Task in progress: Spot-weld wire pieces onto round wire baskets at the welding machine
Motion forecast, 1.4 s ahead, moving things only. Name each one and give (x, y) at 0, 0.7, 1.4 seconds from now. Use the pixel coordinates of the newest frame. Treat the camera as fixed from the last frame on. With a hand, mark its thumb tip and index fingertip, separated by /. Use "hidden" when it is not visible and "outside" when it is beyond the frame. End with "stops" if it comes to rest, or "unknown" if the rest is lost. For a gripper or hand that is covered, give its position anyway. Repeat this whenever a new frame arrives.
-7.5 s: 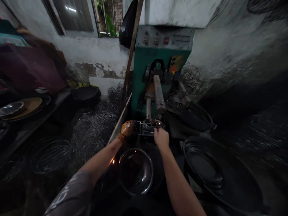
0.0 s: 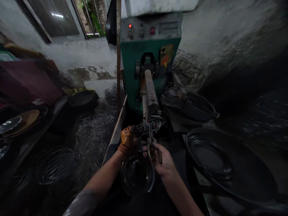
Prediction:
right hand: (149, 143)/(149, 142) (149, 141)/(148, 138) (145, 147)/(145, 145)

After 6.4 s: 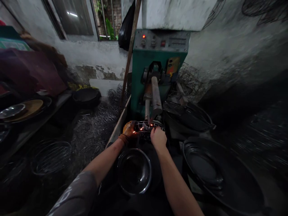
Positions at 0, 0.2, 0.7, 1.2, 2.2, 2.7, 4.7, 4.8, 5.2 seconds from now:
right hand: (154, 129)/(155, 131) (157, 130)/(157, 131) (159, 131)/(159, 131) (165, 133)/(163, 135) (165, 135)/(164, 138) (146, 129)/(146, 130) (159, 128)/(160, 134) stops

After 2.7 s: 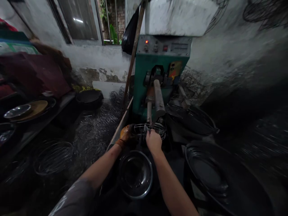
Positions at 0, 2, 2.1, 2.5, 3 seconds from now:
right hand: (148, 131)/(149, 132) (162, 130)/(162, 136) stops

